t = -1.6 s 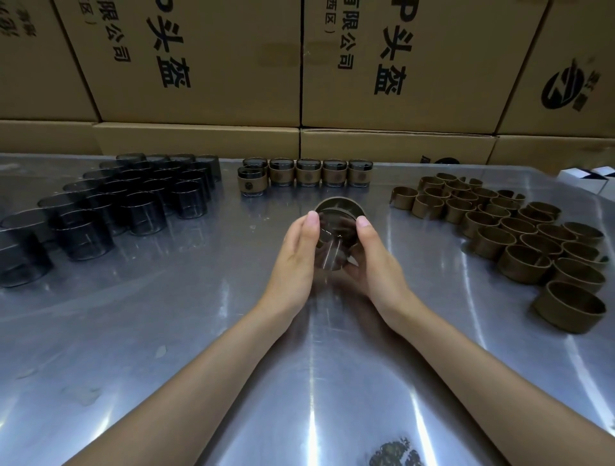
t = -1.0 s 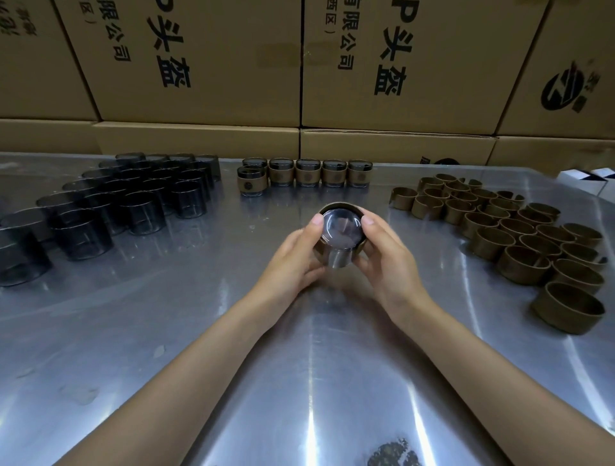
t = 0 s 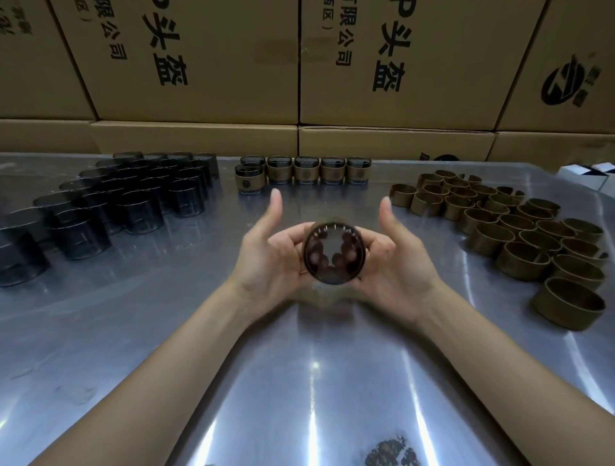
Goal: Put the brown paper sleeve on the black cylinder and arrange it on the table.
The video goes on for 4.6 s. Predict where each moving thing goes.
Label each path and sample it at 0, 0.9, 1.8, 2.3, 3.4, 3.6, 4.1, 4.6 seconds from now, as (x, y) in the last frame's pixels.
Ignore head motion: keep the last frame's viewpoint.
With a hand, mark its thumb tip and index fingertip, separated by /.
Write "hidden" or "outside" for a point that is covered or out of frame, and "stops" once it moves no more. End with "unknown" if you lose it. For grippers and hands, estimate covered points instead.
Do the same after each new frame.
dark translucent cylinder: (334, 253) (335, 267) (281, 177) (281, 175) (276, 180) stops
brown paper sleeve: (334, 253) (337, 272) (284, 178) (284, 177) (276, 182) stops
dark translucent cylinder: (80, 234) (80, 234) (80, 234) (80, 234) (80, 234) (80, 227) (271, 248) (337, 247)
left hand: (295, 190)/(344, 234) (348, 254)/(323, 264) (286, 180)/(280, 172) (286, 183)/(277, 167) (134, 246)/(92, 211) (120, 244)/(82, 215) (283, 237)/(283, 244) (346, 252)/(334, 214)
right hand: (367, 203)/(320, 236) (348, 220)/(349, 255) (331, 249)/(331, 257) (331, 250)/(331, 257) (333, 261)/(333, 268) (332, 260)/(333, 267) (311, 274)/(326, 268) (331, 269)/(331, 235)

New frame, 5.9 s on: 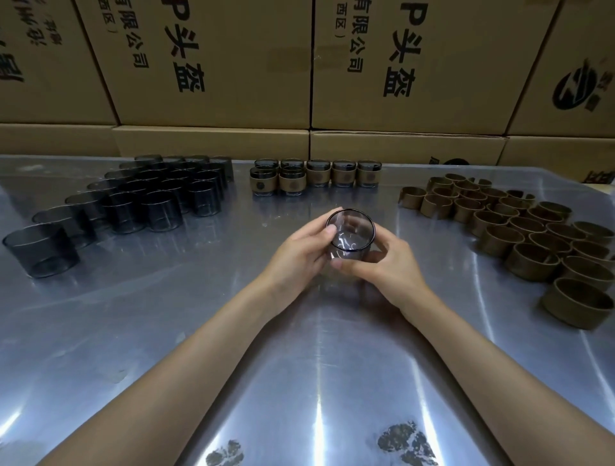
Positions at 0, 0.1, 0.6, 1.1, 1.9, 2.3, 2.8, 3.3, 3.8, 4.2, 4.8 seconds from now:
dark translucent cylinder: (350, 236) (350, 236) (324, 253) (353, 230) (357, 248) (386, 240) (347, 246) (350, 241) (341, 237) (342, 232) (352, 244)
left hand: (334, 231)/(344, 215) (351, 242)/(344, 213) (342, 225)/(324, 232) (359, 229)/(343, 197) (347, 206)/(360, 222) (372, 242)/(382, 210) (377, 235)/(349, 224) (329, 203)/(343, 220) (337, 236)/(332, 219) (338, 232)/(332, 207) (343, 262)/(345, 212)
right hand: (329, 264)/(339, 226) (329, 263)/(339, 226) (312, 278)/(322, 227) (344, 226)/(349, 214) (369, 217)/(345, 243) (375, 223)/(351, 244) (366, 218)/(336, 246) (358, 215)/(348, 226) (350, 226)/(346, 210) (352, 234)/(346, 217) (376, 203)/(335, 228)

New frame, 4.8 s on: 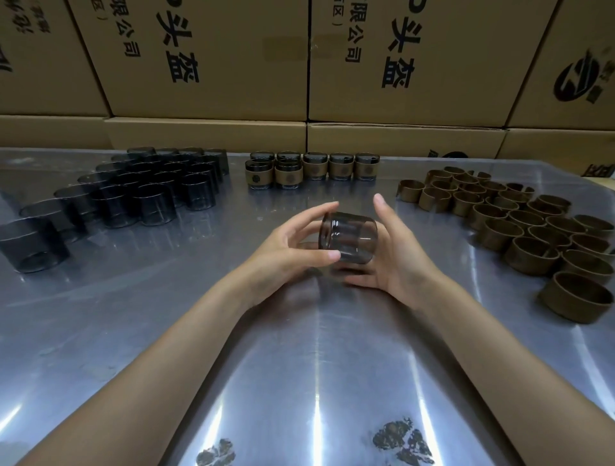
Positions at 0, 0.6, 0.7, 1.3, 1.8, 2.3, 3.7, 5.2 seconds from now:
dark translucent cylinder: (348, 237) (347, 227) (342, 230) (344, 247) (344, 247) (344, 247) (343, 244) (332, 229)
brown paper sleeve: (498, 235) (498, 235) (498, 235) (498, 235) (504, 234) (387, 194) (344, 219) (334, 227)
left hand: (339, 256)/(342, 204) (341, 230)/(342, 217) (338, 227)/(337, 212) (339, 247)/(345, 229) (338, 248)/(341, 233) (323, 225)/(329, 220) (337, 221)/(336, 220) (321, 206)/(329, 238)
right hand: (373, 195)/(331, 221) (343, 236)/(341, 215) (336, 246)/(345, 213) (393, 231)/(404, 203) (448, 237)/(472, 214) (364, 199)/(380, 189) (345, 222)/(345, 225) (346, 222)/(327, 220)

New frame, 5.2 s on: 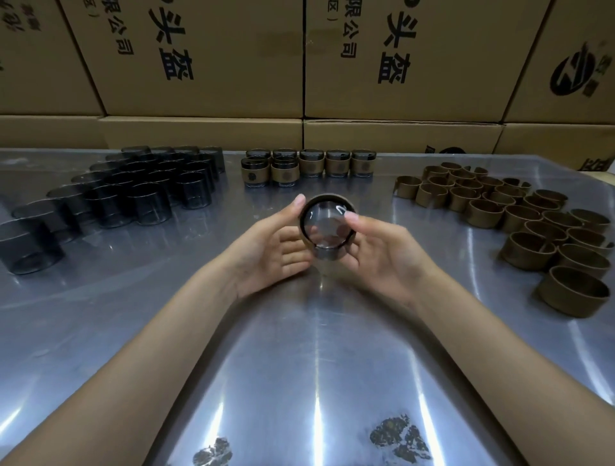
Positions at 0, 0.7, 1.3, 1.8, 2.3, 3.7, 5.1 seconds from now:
dark translucent cylinder: (328, 227) (348, 221) (339, 259) (338, 262) (346, 251) (314, 173) (312, 172)
brown paper sleeve: (328, 224) (348, 222) (339, 254) (338, 255) (346, 251) (317, 175) (312, 174)
left hand: (317, 203)/(325, 235) (327, 224)/(352, 220) (315, 194)/(312, 246) (315, 198)/(316, 260) (367, 257)/(344, 245) (322, 177)/(312, 162) (179, 214)/(151, 186)
right hand: (342, 219)/(323, 217) (389, 214)/(333, 216) (369, 185)/(359, 241) (358, 186)/(364, 240) (372, 196)/(352, 238) (349, 225)/(342, 230) (344, 228)/(337, 235)

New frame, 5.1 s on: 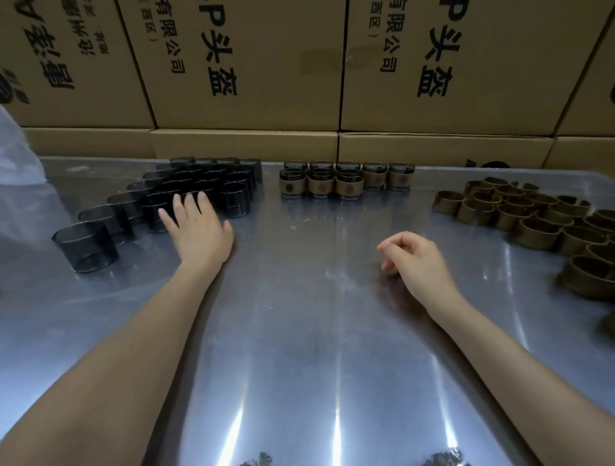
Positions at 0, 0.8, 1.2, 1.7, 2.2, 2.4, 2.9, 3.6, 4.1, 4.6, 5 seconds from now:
dark translucent cylinder: (195, 207) (355, 242) (388, 239) (371, 237) (368, 240) (379, 235) (371, 238) (373, 234) (375, 230) (363, 240) (371, 233)
left hand: (221, 222)/(197, 195) (378, 281)/(380, 225) (397, 281)/(397, 215) (400, 248)/(372, 215) (353, 213)/(367, 219) (361, 222)/(377, 209) (399, 250)/(366, 220) (361, 209)/(372, 225) (339, 213)/(367, 215) (358, 211)/(364, 223) (391, 245)/(377, 220)
right hand: (385, 243)/(377, 250) (360, 269)/(366, 238) (365, 261)/(377, 220) (363, 264)/(365, 219) (350, 271)/(362, 219) (361, 266)/(373, 220) (357, 267)/(365, 222) (353, 252)/(379, 207) (349, 253)/(378, 209) (352, 264)/(363, 212) (360, 259)/(373, 212)

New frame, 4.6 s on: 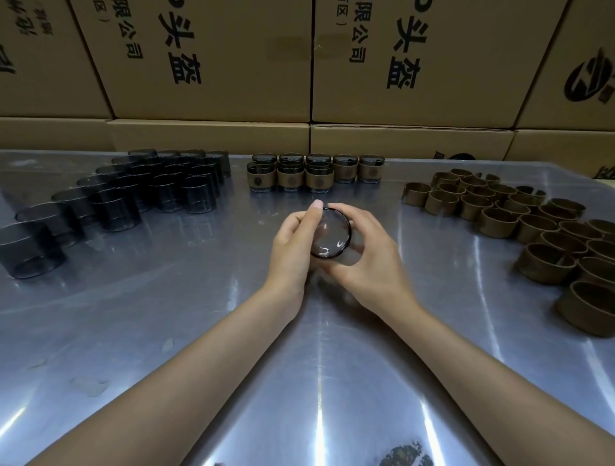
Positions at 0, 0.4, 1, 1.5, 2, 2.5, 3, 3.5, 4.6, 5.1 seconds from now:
dark translucent cylinder: (329, 233) (336, 227) (341, 227) (328, 241) (332, 218) (344, 221) (343, 223) (337, 229) (343, 249) (343, 249)
left hand: (322, 204)/(329, 216) (357, 238)/(343, 213) (324, 215)/(337, 207) (352, 229)/(324, 217) (329, 218)/(323, 209) (330, 201)/(335, 209) (335, 244)/(326, 204) (333, 213)/(335, 221) (330, 222)/(333, 216) (302, 210)/(320, 219)
right hand: (318, 259)/(328, 205) (326, 253)/(338, 205) (321, 255)/(336, 207) (320, 268)/(323, 215) (350, 219)/(355, 201) (347, 239)/(355, 199) (370, 202)/(345, 208) (344, 243)/(352, 205) (335, 244)/(347, 221) (471, 228)/(484, 209)

